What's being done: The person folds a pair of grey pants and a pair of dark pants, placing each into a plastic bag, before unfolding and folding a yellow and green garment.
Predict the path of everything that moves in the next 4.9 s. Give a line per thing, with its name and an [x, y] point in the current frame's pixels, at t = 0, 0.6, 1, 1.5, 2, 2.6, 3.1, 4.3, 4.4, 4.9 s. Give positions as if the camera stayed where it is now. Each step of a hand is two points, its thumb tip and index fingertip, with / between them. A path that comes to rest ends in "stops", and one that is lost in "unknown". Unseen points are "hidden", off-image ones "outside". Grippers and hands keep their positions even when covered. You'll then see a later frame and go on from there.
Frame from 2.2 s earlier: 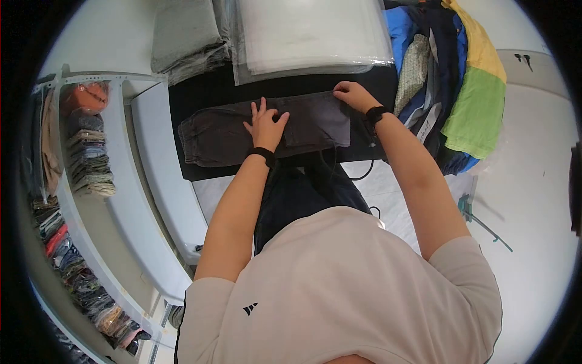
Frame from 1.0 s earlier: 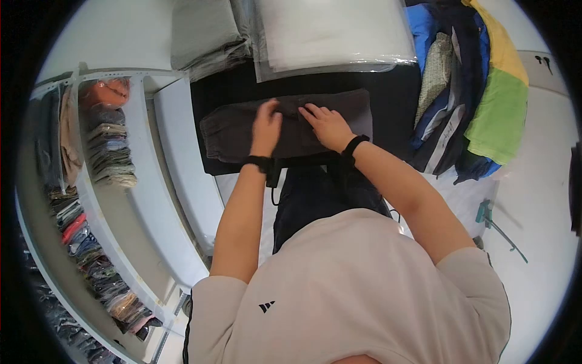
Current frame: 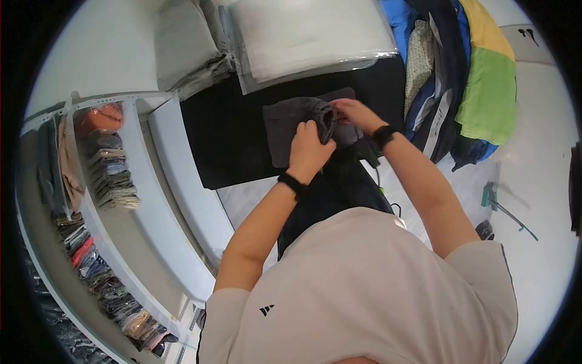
dark grey pants: [305, 127] [313, 126] [322, 126] [319, 125] [317, 123] [319, 122] [334, 112] [335, 111] [338, 108] [404, 98]
left hand: [327, 142]/[314, 132] [332, 174]/[343, 156] [336, 180]/[345, 168] [318, 139]/[316, 111] [311, 135]/[308, 107] [290, 136]/[283, 128] [303, 135]/[295, 133] [257, 69]/[258, 54] [255, 68]/[255, 56] [257, 70]/[258, 73]
right hand: [333, 109]/[326, 109] [345, 115]/[340, 106] [358, 109]/[349, 103] [335, 122]/[325, 104] [336, 120]/[331, 97] [352, 123]/[348, 117] [380, 105]/[372, 107] [354, 111]/[346, 110] [360, 108]/[351, 106] [425, 100]/[415, 94]

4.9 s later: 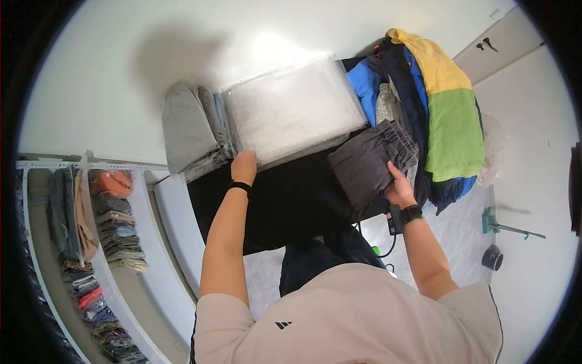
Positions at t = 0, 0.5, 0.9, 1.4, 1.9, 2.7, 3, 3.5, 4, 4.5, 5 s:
dark grey pants: [373, 166] [424, 174] [429, 186] [379, 204] [355, 213] [345, 211] [346, 203] [346, 193] [340, 188] [336, 167] [323, 162]
clear plastic bag: [295, 111] [318, 155] [331, 168] [313, 173] [312, 173] [325, 163] [326, 164] [331, 164] [324, 171] [334, 172] [328, 171]
left hand: [250, 158]/[251, 160] [345, 193]/[339, 195] [322, 211]/[327, 194] [319, 211]/[318, 193] [313, 206]/[321, 195] [308, 193]/[321, 175] [312, 203]/[326, 186] [300, 205]/[294, 206] [301, 217]/[297, 221] [320, 219]/[315, 222] [334, 227]/[334, 215]
right hand: [390, 163]/[382, 159] [440, 175]/[431, 166] [444, 191]/[437, 181] [398, 196]/[385, 193] [368, 205]/[356, 207] [352, 201]/[341, 204] [351, 189]/[341, 196] [360, 180]/[349, 184] [352, 173]/[342, 178] [347, 161]/[332, 166] [332, 175]/[329, 179]

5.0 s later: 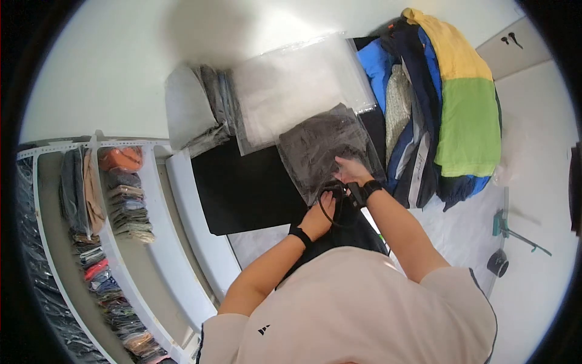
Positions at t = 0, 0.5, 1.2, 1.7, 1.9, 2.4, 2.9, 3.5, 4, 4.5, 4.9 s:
dark grey pants: [323, 144] [301, 112] [301, 125] [305, 128] [306, 142] [305, 137] [304, 140] [306, 139] [311, 157] stops
clear plastic bag: [328, 153] [311, 133] [309, 147] [313, 152] [312, 161] [312, 161] [312, 163] [313, 165] [315, 172] [310, 156] [311, 158]
left hand: [331, 212]/[332, 200] [329, 215]/[329, 200] [310, 226]/[309, 224] [279, 178]/[279, 181] [277, 191]/[276, 194] [282, 171]/[277, 169] [267, 212]/[277, 195] [278, 197]/[284, 184] [277, 199]/[278, 197] [269, 175]/[274, 188] [268, 174]/[274, 187]
right hand: [334, 157]/[332, 161] [316, 124]/[314, 129] [347, 186]/[344, 187] [351, 144]/[352, 149] [354, 164]/[356, 164] [342, 155]/[344, 153] [397, 190]/[396, 181] [360, 182]/[350, 168] [365, 180]/[361, 180] [357, 157]/[357, 169] [360, 153]/[360, 167]

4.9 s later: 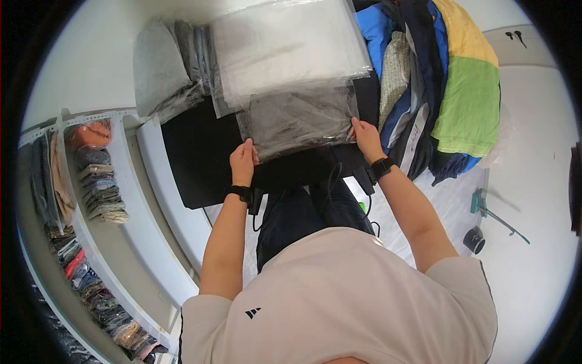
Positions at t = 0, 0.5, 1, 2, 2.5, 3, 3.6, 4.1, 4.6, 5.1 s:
dark grey pants: [300, 120] [299, 119] [296, 119] [296, 115] [297, 110] [298, 113] [297, 114] [302, 141] [293, 132] [286, 119]
clear plastic bag: [298, 120] [299, 118] [296, 116] [296, 114] [297, 109] [298, 113] [297, 114] [302, 141] [293, 132] [286, 117]
left hand: [248, 138]/[255, 153] [251, 134]/[251, 148] [292, 134]/[290, 108] [297, 121]/[291, 96] unknown
right hand: [353, 118]/[351, 133] [307, 138]/[302, 121] [307, 126]/[300, 107] [305, 117]/[297, 101] [306, 114]/[298, 100] [311, 116]/[297, 100] [316, 120]/[300, 103] [348, 131]/[336, 124] [344, 158]/[334, 117] [324, 129]/[325, 106]

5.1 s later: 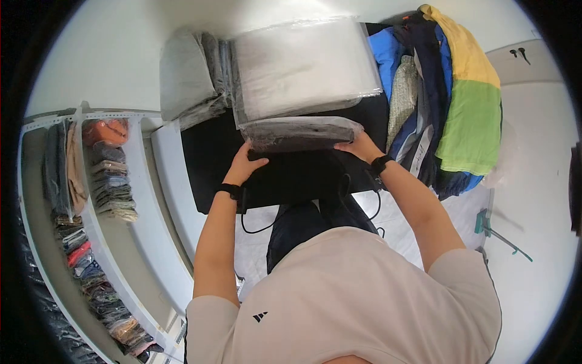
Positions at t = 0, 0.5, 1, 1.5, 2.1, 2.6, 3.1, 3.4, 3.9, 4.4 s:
dark grey pants: [302, 136] [307, 146] [308, 148] [309, 147] [309, 149] [310, 150] [311, 152] [309, 153] [260, 143] [159, 67]
clear plastic bag: [302, 134] [307, 146] [308, 148] [309, 147] [309, 149] [310, 150] [311, 152] [309, 154] [259, 144] [162, 67]
left hand: [262, 154]/[255, 141] [266, 160]/[266, 163] [274, 166]/[274, 171] [273, 165]/[272, 172] [273, 165]/[272, 172] [273, 165]/[272, 171] [272, 160]/[271, 161] [272, 162]/[272, 166] [230, 181]/[234, 168] [171, 111]/[166, 109]
right hand: [336, 146]/[338, 125] [348, 149]/[348, 149] [348, 162]/[351, 166] [351, 111]/[350, 124] [354, 111]/[350, 115] [358, 122]/[361, 127] [343, 153]/[346, 156] [349, 157]/[346, 155] [321, 119]/[315, 109] [193, 2]/[201, 1]

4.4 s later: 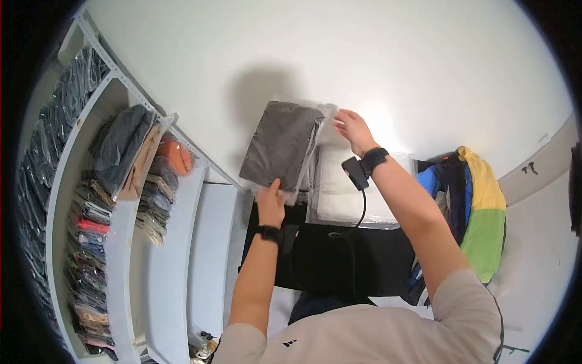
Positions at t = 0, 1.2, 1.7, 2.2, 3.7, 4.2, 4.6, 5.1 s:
dark grey pants: [283, 146] [288, 151] [305, 153] [315, 169] stops
clear plastic bag: [286, 147] [289, 153] [308, 155] [320, 173] stops
yellow and green garment: [485, 213] [485, 213] [485, 213] [488, 218] [352, 245] [361, 257] [363, 258] [374, 254]
left hand: [279, 185]/[273, 181] [286, 182]/[289, 195] [304, 182]/[293, 165] [322, 222]/[319, 202] [320, 268]/[320, 260] [348, 248]/[352, 248] [360, 246]/[364, 241] [367, 255]/[366, 244]
right hand: [336, 117]/[334, 116] [391, 213]/[387, 212] [433, 219]/[429, 217] [470, 223]/[473, 225] [383, 228]/[387, 222] [360, 265]/[354, 251] [365, 269]/[368, 243] [432, 210]/[429, 207]

